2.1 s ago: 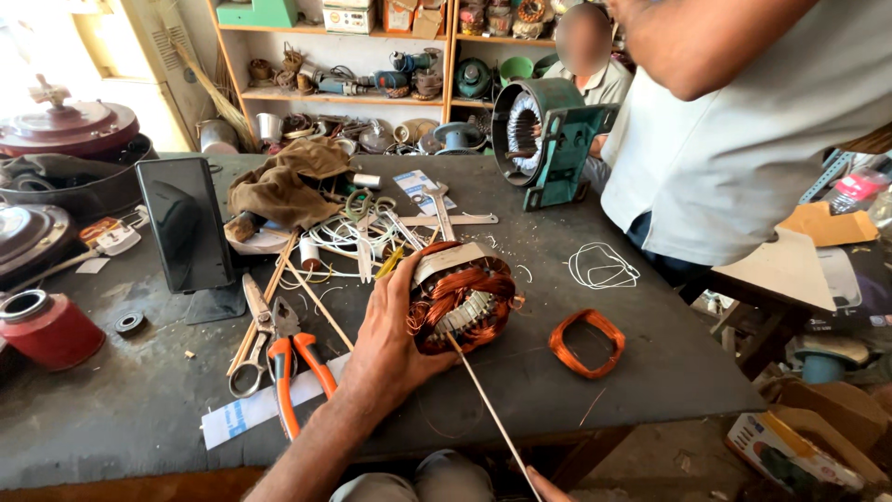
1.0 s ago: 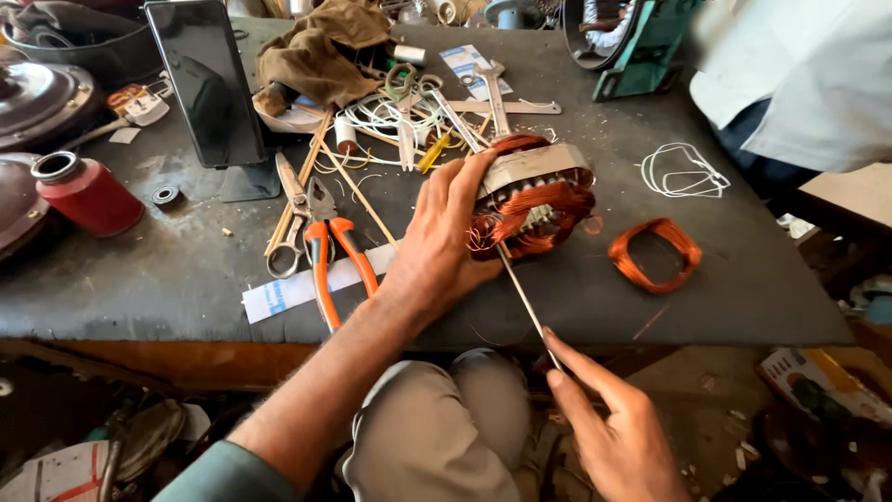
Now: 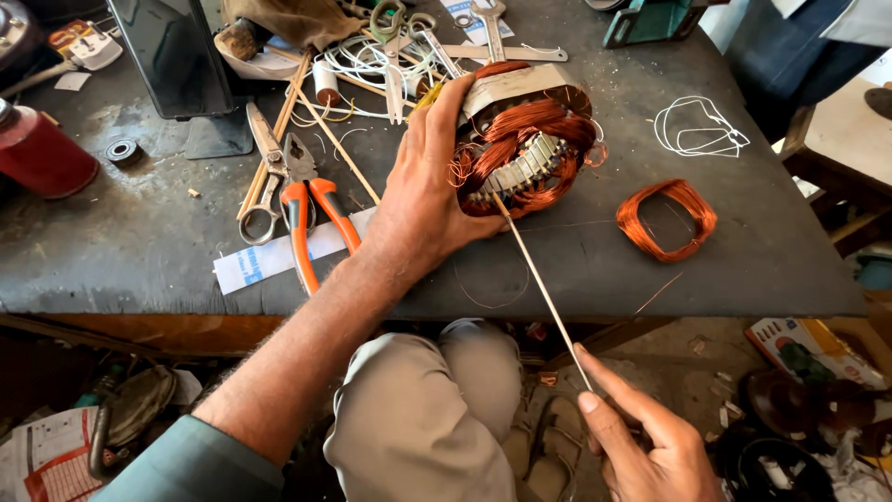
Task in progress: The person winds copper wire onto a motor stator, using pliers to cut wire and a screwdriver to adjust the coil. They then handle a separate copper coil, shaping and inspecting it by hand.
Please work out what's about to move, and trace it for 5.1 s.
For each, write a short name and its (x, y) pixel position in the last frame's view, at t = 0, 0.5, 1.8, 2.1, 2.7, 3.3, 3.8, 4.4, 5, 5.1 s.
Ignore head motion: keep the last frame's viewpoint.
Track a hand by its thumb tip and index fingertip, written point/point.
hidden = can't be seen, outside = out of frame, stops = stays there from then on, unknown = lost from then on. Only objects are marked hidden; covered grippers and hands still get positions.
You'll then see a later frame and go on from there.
green-handled screwdriver: (569, 346) (572, 343) (565, 328) (564, 327) (565, 319) stops
left hand: (514, 214)/(462, 78) (509, 216)/(461, 73) (498, 211)/(453, 77) (496, 211)/(451, 78) (498, 207)/(447, 71) (498, 207)/(447, 73) (493, 208)/(444, 75) stops
right hand: (587, 408)/(586, 364) (591, 408)/(588, 361) (583, 389)/(578, 342) (583, 388)/(574, 339) (584, 379)/(580, 332) (581, 368)/(578, 320) (587, 364)/(582, 320) (581, 359)/(578, 319) (580, 358)/(576, 316) (578, 355)/(573, 311)

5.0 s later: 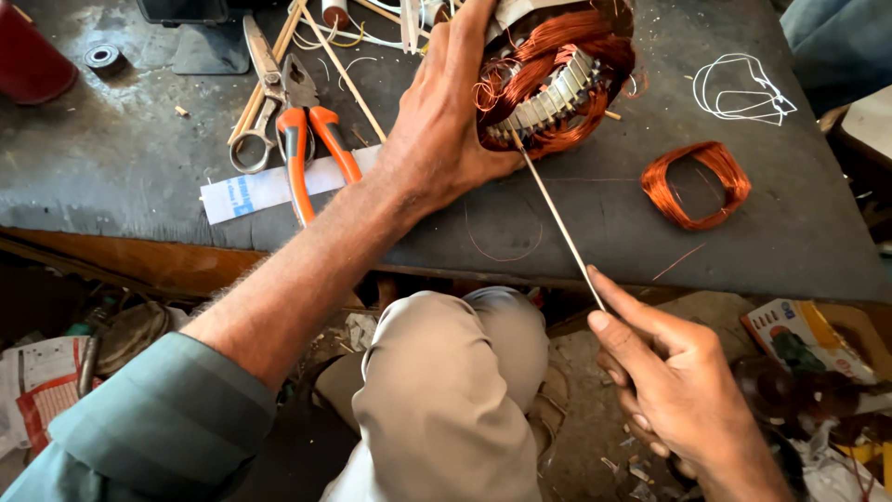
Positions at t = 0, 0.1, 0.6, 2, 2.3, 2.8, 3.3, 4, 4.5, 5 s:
copper-wound motor stator: (556, 72) (555, 72) (557, 73) (557, 74) (551, 73) (563, 62) (566, 55) (526, 87) (512, 95) (556, 77)
green-handled screwdriver: (590, 280) (590, 279) (592, 279) (597, 277) (594, 271) (656, 292) (644, 309) (589, 319) (583, 322) (705, 147)
left hand: (524, 153)/outside (527, 152)/outside (530, 150)/outside (523, 143)/outside (523, 143)/outside (535, 151)/outside (543, 62)/outside (497, 15)/(495, 34) (473, 93)/(481, 103) (483, 105)/(486, 15)
right hand: (597, 327)/(595, 283) (596, 323)/(594, 278) (593, 313)/(587, 266) (593, 301)/(588, 248) (589, 287)/(581, 239) (641, 327)/(648, 278) (626, 362)/(645, 309) (584, 368)/(593, 327) (581, 371)/(589, 330) (693, 229)/(701, 186)

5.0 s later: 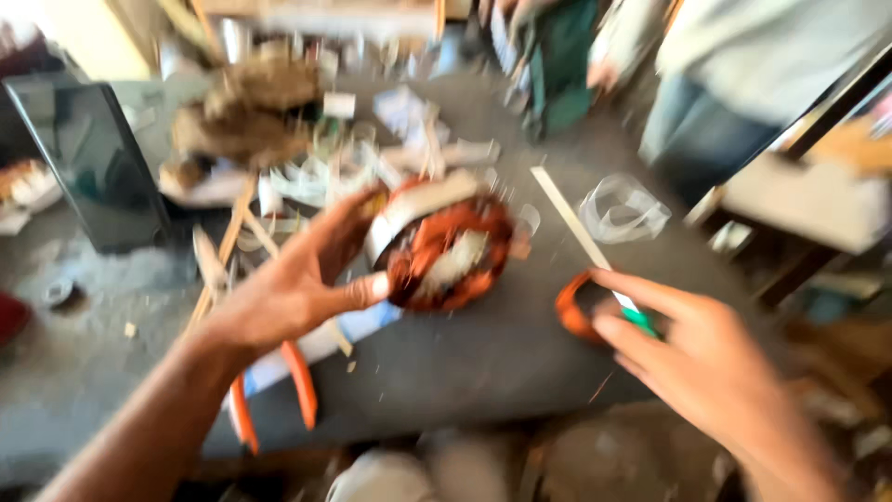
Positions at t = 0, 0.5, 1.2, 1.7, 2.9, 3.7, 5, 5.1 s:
copper-wound motor stator: (442, 243) (436, 247) (397, 244) (413, 235) (420, 236) (429, 231) (444, 235) (441, 230)
green-handled screwdriver: (596, 258) (423, 141) stops
left hand: (378, 287)/(376, 200) (425, 292)/(390, 229) (379, 352)/(361, 289) (419, 326)/(421, 301) (459, 346)/(416, 298) (461, 329)/(413, 274) (452, 331)/(394, 276) (451, 327)/(396, 275)
right hand: (609, 333)/(607, 289) (470, 233)/(495, 171) (390, 250)/(416, 170) (392, 245)/(425, 165) (409, 231)/(437, 162) (432, 198)/(473, 155) (458, 190)/(490, 176) (451, 187)/(489, 171)

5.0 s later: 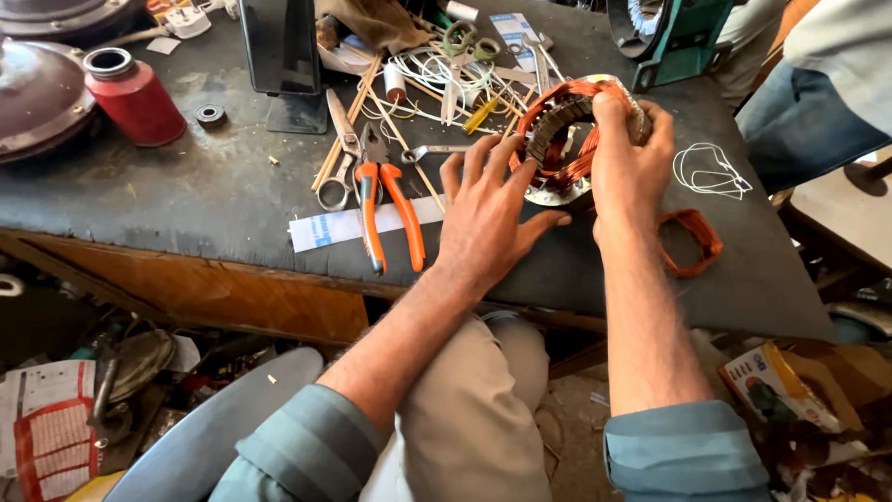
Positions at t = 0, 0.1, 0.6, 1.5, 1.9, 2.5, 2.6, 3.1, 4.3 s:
copper-wound motor stator: (578, 139) (578, 134) (576, 132) (575, 137) (577, 135) (544, 149) (545, 143) (551, 138) (541, 147)
left hand: (562, 223)/(529, 163) (561, 221)/(530, 163) (535, 203)/(513, 142) (536, 136)/(523, 127) (581, 108)/(556, 93) (528, 51)/(534, 97) (525, 55)/(532, 98) (524, 72)/(514, 119) (502, 78)/(505, 120)
right hand: (605, 100)/(625, 101) (603, 95)/(627, 95) (601, 97)/(642, 94) (588, 105)/(645, 96) (601, 99)/(611, 93) (573, 208)/(547, 192) (551, 228)/(543, 208) (485, 205)/(501, 194) (494, 216)/(506, 181)

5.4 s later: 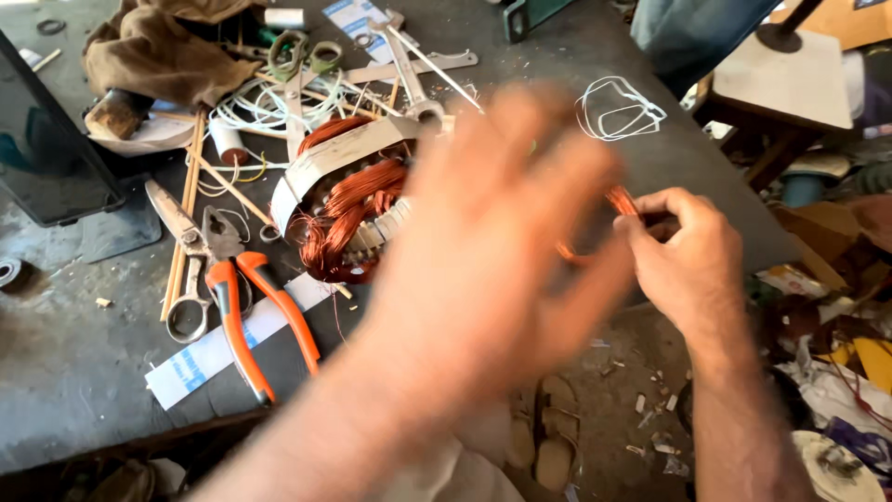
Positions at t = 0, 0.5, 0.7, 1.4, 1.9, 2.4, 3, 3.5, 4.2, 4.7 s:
loose copper wire coil: (599, 226) (651, 267) (644, 290) (651, 300) (662, 285) (689, 317) (592, 363) (613, 355) (577, 358) (558, 369)
left hand: (599, 247)/(582, 185) (631, 372)/(607, 302) (622, 383)/(599, 318) (615, 394)/(612, 300) (633, 418)/(557, 321) (621, 403)/(606, 376) (600, 359)/(597, 323) (600, 364)/(603, 354) (567, 299)/(584, 351) (572, 302)/(568, 360)
right hand: (619, 219)/(637, 207) (712, 275)/(727, 226) (719, 314)/(732, 255) (717, 336)/(721, 254) (720, 329)/(730, 243) (802, 343)/(735, 252) (678, 364)/(641, 274) (668, 324)/(661, 259) (632, 297)/(597, 299) (608, 318)/(577, 293)

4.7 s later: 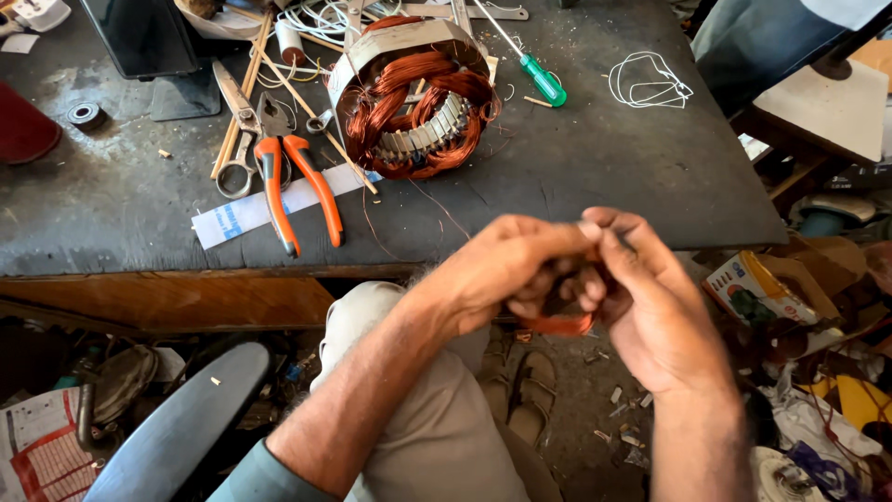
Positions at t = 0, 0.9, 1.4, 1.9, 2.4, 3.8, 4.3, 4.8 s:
loose copper wire coil: (560, 282) (544, 221) (522, 201) (534, 203) (539, 214) (590, 232) (586, 229) (494, 270)
left hand: (585, 214)/(572, 267) (509, 144)/(509, 199) (467, 130)/(472, 181) (477, 128)/(484, 179) (492, 133)/(493, 187) (562, 178)/(541, 163) (471, 177)/(458, 178) (456, 294)/(442, 247)
right hand: (614, 241)/(589, 224) (582, 274)/(549, 237) (574, 279)/(558, 256) (565, 273)/(557, 264) (564, 279)/(550, 262) (632, 250)/(623, 230) (647, 246)/(620, 237) (560, 264)/(529, 263)

